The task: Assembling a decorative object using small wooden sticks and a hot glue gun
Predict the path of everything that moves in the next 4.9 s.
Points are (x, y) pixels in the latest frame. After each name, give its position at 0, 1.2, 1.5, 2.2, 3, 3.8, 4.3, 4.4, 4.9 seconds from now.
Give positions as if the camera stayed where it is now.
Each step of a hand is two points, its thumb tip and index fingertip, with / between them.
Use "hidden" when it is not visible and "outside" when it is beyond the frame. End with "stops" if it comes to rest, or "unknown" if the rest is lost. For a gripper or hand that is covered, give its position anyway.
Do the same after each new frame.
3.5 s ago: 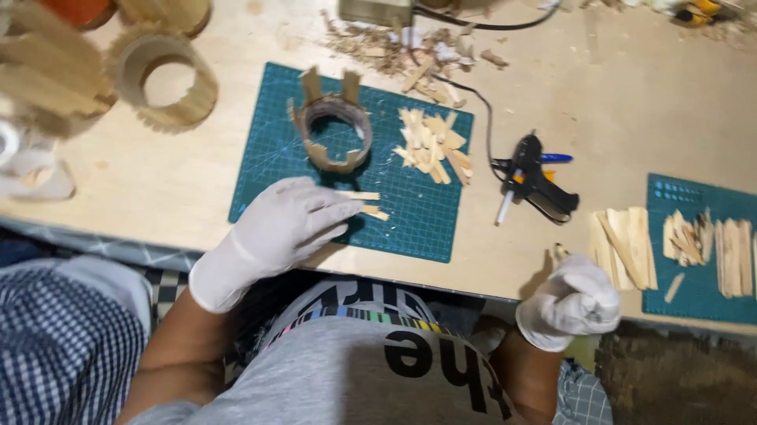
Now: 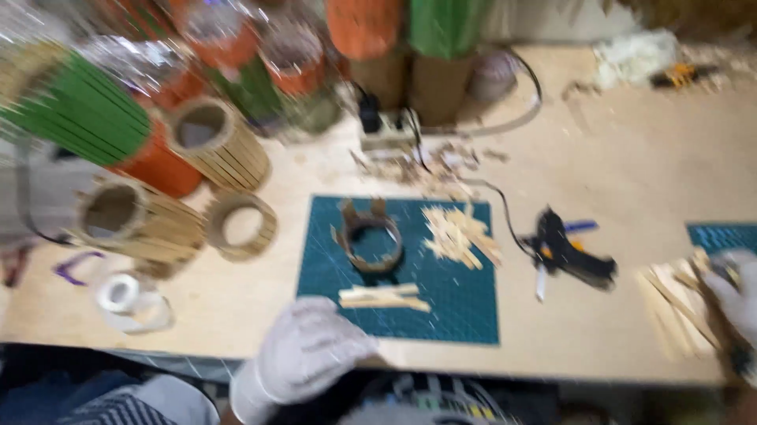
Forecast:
flat wooden craft stick: hidden hidden hidden hidden (473, 209) (472, 212) (462, 253) (459, 249) (455, 221)
small metal clipper: (717, 269) (711, 280) (704, 285) (651, 262) (566, 224) (662, 91) (523, 241) (519, 237) (481, 240)
left hand: (353, 360)/(371, 347) (345, 342)/(358, 338) (353, 350)/(367, 344) (414, 397)/(443, 391) (448, 226)/(462, 185) (444, 225)/(483, 205) (452, 253)/(459, 238) (453, 247)/(458, 226) (425, 220)/(452, 190)
right hand: (705, 271)/(715, 259) (695, 279)/(685, 254) (692, 284)/(692, 257) outside (582, 237)/(572, 223) (659, 101)/(669, 97) (502, 251)/(483, 228) (500, 249)/(481, 221) (498, 250)/(457, 224)

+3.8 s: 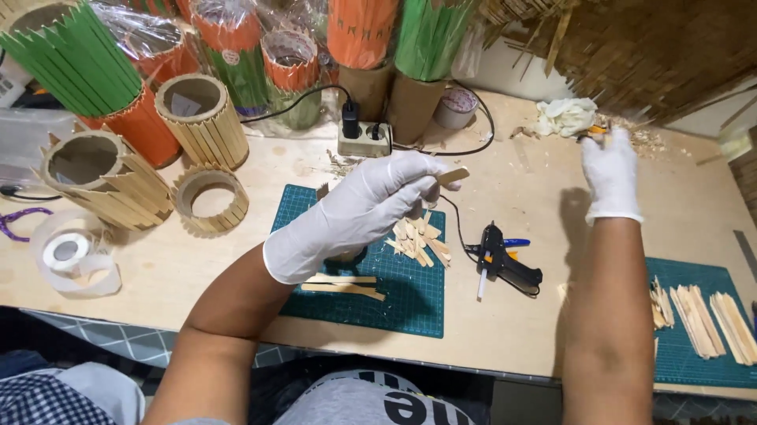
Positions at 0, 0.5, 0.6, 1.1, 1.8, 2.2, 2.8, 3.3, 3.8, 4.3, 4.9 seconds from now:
flat wooden craft stick: (450, 177) (439, 209) (437, 204) (434, 190) (433, 188) (431, 196) (428, 189) stops
small metal clipper: (590, 137) (484, 208) (480, 210) (451, 210) (445, 198) (447, 210) (442, 200) (440, 200) (442, 195) (441, 201) (442, 201)
left hand: (428, 184)/(458, 174) (431, 208)/(437, 198) (432, 202)/(438, 187) (407, 192)/(435, 161) (384, 177)/(438, 161) (419, 189)/(443, 164) (424, 192)/(440, 158) (425, 191)/(439, 154) (425, 194)/(436, 146) stops
right hand: (588, 144)/(595, 143) (467, 215)/(455, 197) (465, 218)/(452, 197) (464, 217)/(434, 196) (458, 207)/(436, 178) (456, 212)/(434, 191) (452, 210)/(429, 181) (446, 209)/(426, 181) (444, 206)/(423, 172) (444, 209)/(424, 177) (443, 207)/(423, 178)

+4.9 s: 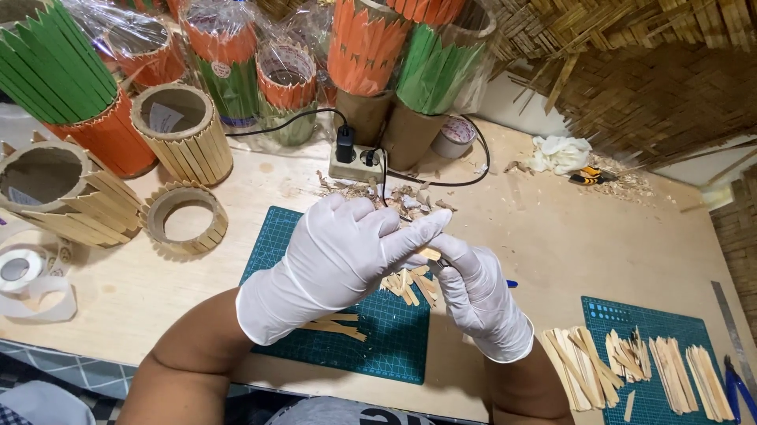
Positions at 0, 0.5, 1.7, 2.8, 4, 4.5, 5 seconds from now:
left hand: (428, 253)/(445, 210) (426, 248)/(446, 211) (426, 243)/(451, 215) (420, 253)/(445, 217) (418, 255)/(443, 221) (406, 248)/(447, 225) (402, 248)/(445, 229)
right hand: (441, 271)/(422, 235) (440, 267)/(423, 237) (452, 269)/(436, 236) (441, 268)/(425, 250) (433, 264)/(417, 252) (437, 270)/(434, 250) (437, 270)/(427, 257)

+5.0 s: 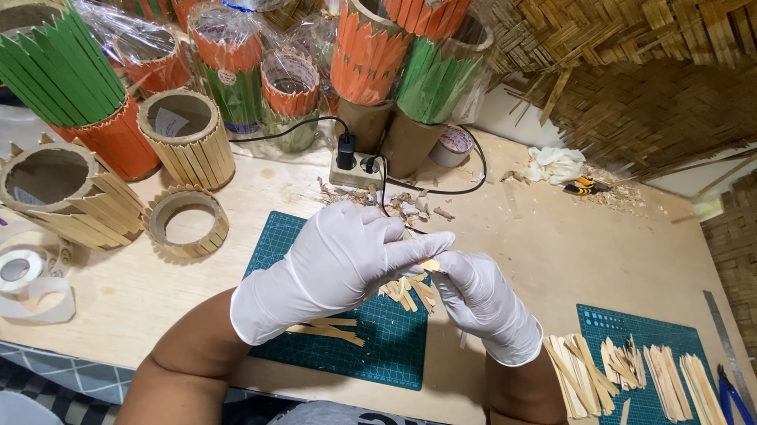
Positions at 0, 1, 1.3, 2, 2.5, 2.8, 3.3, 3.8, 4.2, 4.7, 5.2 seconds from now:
flat wooden craft stick: (428, 264) (421, 245) (425, 249) (426, 246) (424, 238) (425, 239) (421, 239) (424, 243) (425, 250) (429, 253) (430, 255)
small metal clipper: hidden (439, 259) (436, 258) (442, 254) (442, 253) (453, 251) hidden hidden hidden hidden hidden
left hand: (405, 252)/(448, 234) (383, 228)/(438, 214) (389, 222)/(441, 218) (405, 229)/(442, 215) (416, 241)/(447, 213) (415, 242)/(440, 210) (412, 243)/(436, 208) (415, 244)/(438, 210) (419, 255)/(438, 217) stops
right hand: (438, 275)/(429, 262) (446, 275)/(428, 243) (443, 269)/(425, 248) (444, 268)/(432, 251) (449, 268)/(433, 251) (442, 258)/(439, 224) (435, 258)/(426, 234) (435, 260)/(430, 234) (436, 262)/(432, 233) (438, 266)/(432, 244) (440, 266)/(434, 244)

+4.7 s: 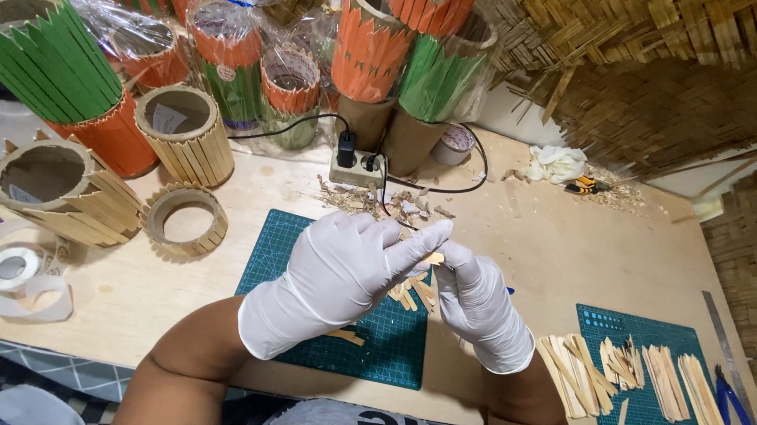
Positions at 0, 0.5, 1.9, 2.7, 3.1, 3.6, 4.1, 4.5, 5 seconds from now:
flat wooden craft stick: (434, 257) (436, 259) (417, 263) (421, 268) (427, 272) (406, 249) (412, 265) stops
left hand: (425, 257)/(447, 223) (427, 259)/(447, 223) (395, 258)/(416, 250) (401, 262)/(423, 257) (406, 245)/(418, 244) (384, 240)/(396, 240) (398, 257)/(403, 255) (400, 257)/(406, 256) (403, 254)/(398, 262)
right hand: (442, 268)/(436, 246) (444, 268)/(438, 247) (431, 256)/(412, 242) (433, 261)/(418, 252) (440, 267)/(424, 251) (444, 256)/(429, 259) (433, 266)/(423, 259) stops

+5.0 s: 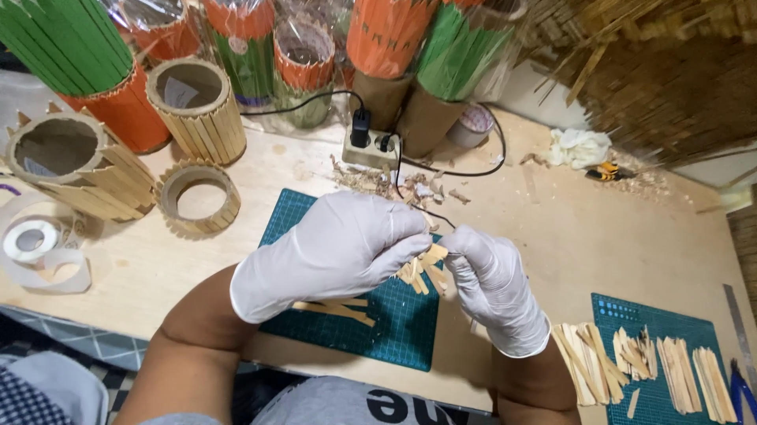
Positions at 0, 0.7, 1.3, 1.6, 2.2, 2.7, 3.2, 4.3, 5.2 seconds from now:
left hand: (422, 241)/(415, 249) (419, 236)/(421, 245) (411, 244)/(425, 245) (418, 245)/(421, 253) (423, 245)/(408, 261) (422, 248)/(412, 259) (420, 247)/(412, 260) (431, 229)/(410, 228) (430, 227)/(408, 227)
right hand: (451, 251)/(440, 253) (446, 247)/(434, 247) (438, 260)/(425, 257) (440, 260)/(427, 256) (443, 262)/(429, 264) (444, 264)/(430, 268) (434, 261)/(421, 261) (461, 258)/(437, 242) (454, 254)/(436, 239)

